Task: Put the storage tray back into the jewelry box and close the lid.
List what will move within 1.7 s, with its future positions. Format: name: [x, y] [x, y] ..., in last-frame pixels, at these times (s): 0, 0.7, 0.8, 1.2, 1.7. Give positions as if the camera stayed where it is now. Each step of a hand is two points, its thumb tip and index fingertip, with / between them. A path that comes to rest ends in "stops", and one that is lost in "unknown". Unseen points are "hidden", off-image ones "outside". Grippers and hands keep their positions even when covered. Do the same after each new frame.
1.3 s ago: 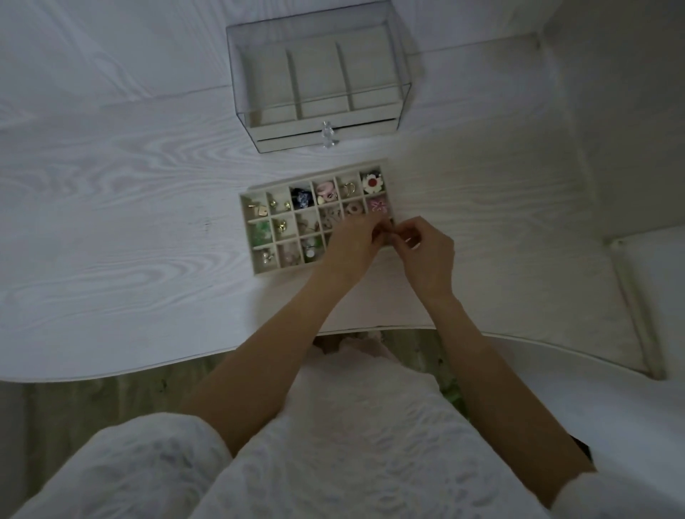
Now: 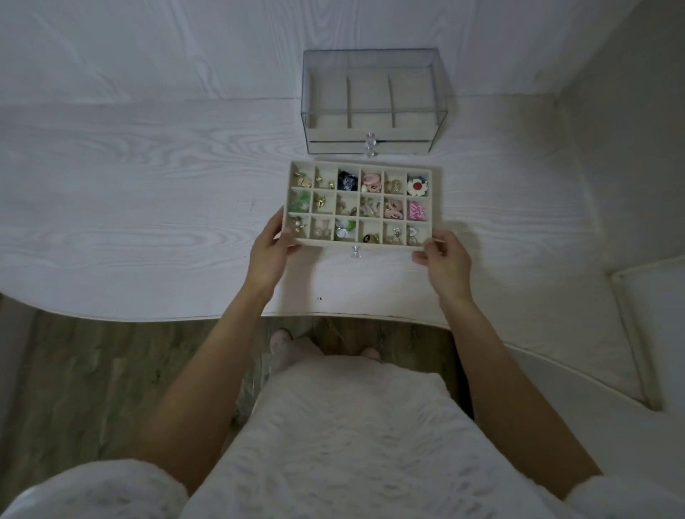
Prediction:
cream compartment tray of earrings: [360, 205] [369, 154] [367, 154] [369, 132] [369, 97]
left hand: [292, 227]/[290, 208] [296, 170]/[301, 152] [297, 174]/[303, 153] [306, 152]/[292, 137] [314, 122]/[309, 118]
right hand: [430, 239]/[425, 234] [442, 185]/[440, 179] [441, 184]/[437, 178] [446, 154]/[441, 150] [431, 136]/[443, 104]

